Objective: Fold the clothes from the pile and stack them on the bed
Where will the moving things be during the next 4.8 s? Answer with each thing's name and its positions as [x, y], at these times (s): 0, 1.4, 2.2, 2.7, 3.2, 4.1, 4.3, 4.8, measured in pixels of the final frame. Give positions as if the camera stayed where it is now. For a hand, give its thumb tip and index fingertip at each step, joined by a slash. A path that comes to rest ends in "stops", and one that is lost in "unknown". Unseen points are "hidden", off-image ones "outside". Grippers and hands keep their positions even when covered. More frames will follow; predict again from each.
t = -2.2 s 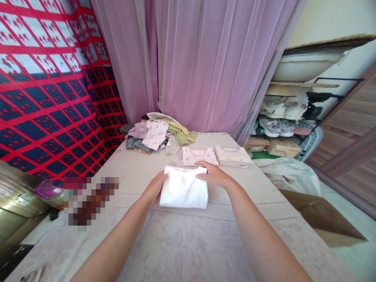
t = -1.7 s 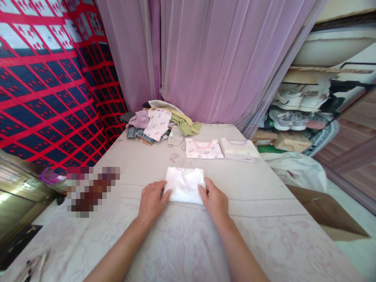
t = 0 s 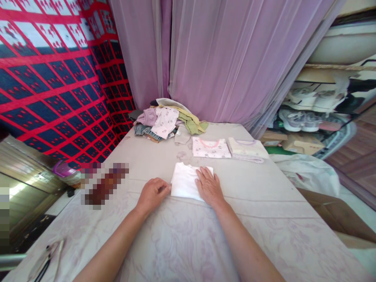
left hand: [169, 186]/[169, 190] [175, 189]/[173, 182] [169, 188]/[172, 176] [188, 181]/[185, 170] [186, 180]/[180, 168] [178, 205]/[175, 187] [175, 208]/[171, 190] [160, 209]/[155, 193]
right hand: [197, 179]/[196, 171] [197, 180]/[195, 172] [199, 179]/[197, 171] [191, 186]/[190, 175] [206, 172]/[205, 167] [228, 199]/[221, 190] [230, 201]/[222, 194] [228, 205]/[221, 199]

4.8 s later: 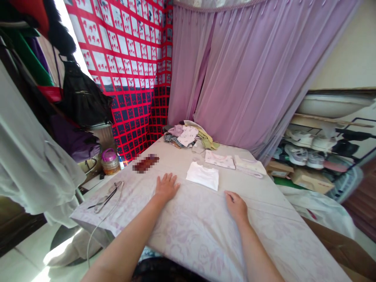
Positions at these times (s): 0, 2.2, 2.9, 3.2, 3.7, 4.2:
left hand: [179, 184]/[176, 176] [178, 171]/[177, 167] [191, 169]/[188, 169] [191, 169]/[189, 170] [190, 169]/[189, 169] [197, 163]/[194, 166]
right hand: [228, 194]/[223, 193] [231, 171]/[230, 173] [230, 170]/[229, 171] stops

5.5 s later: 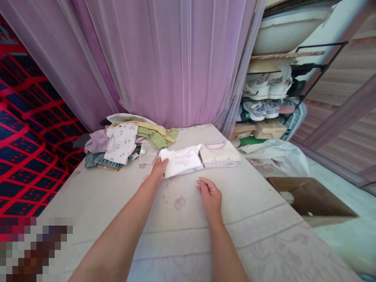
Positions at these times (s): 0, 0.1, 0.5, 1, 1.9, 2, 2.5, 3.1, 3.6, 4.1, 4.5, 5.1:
left hand: [171, 157]/[170, 155] [170, 157]/[170, 155] [169, 157]/[163, 151] [191, 152]/[196, 152] [190, 157]/[192, 158] [191, 155]/[192, 155] [191, 150]/[191, 149] [189, 150]/[192, 147] [187, 147]/[187, 144] [191, 162]/[193, 156] [198, 163]/[196, 155] [198, 154]/[197, 150]

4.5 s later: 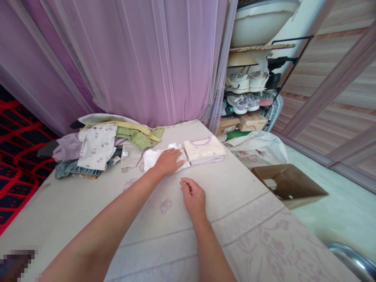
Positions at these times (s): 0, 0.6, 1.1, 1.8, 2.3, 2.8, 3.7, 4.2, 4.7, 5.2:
left hand: [184, 162]/[182, 154] [183, 153]/[183, 149] [184, 156]/[180, 147] [163, 154]/[162, 150] [153, 164]/[148, 172] [151, 162]/[149, 164] [176, 160]/[174, 153] [186, 157]/[182, 148] [164, 159]/[158, 152] [182, 168]/[182, 157]

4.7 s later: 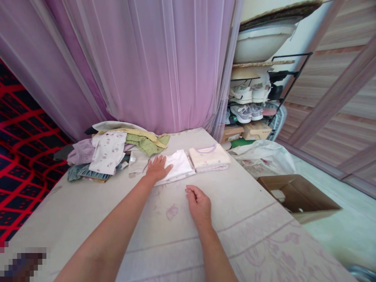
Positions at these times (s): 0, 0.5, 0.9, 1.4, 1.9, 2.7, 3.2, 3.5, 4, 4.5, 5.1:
left hand: [171, 165]/[165, 157] [188, 174]/[188, 163] [188, 175]/[190, 167] [193, 165]/[188, 156] [173, 169]/[168, 159] [129, 234]/[128, 217] [127, 235]/[128, 218] [127, 235]/[128, 218] [135, 208]/[139, 204] [157, 182]/[158, 182] [165, 171]/[164, 163]
right hand: [190, 191]/[185, 187] [192, 190]/[187, 186] [191, 190]/[186, 186] [191, 191]/[186, 186] [190, 190]/[185, 187] [190, 191]/[187, 187] [190, 190]/[188, 186] [189, 201]/[185, 197] [198, 180]/[192, 173] [193, 173]/[190, 172] [178, 168]/[175, 161]

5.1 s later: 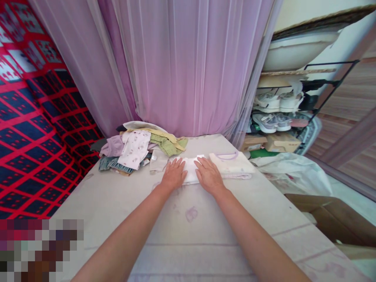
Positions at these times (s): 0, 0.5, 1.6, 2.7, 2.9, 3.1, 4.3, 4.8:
left hand: [185, 172]/[183, 164] [188, 173]/[181, 163] [142, 232]/[142, 215] [137, 261]/[137, 237] [138, 261]/[138, 236] [138, 262]/[138, 238] [139, 263]/[140, 237] [141, 257]/[140, 234]
right hand: [198, 171]/[195, 164] [194, 174]/[193, 166] [204, 244]/[198, 235] [204, 247]/[195, 238] [199, 240]/[190, 234] [195, 231]/[186, 225] [201, 233]/[198, 217] unknown

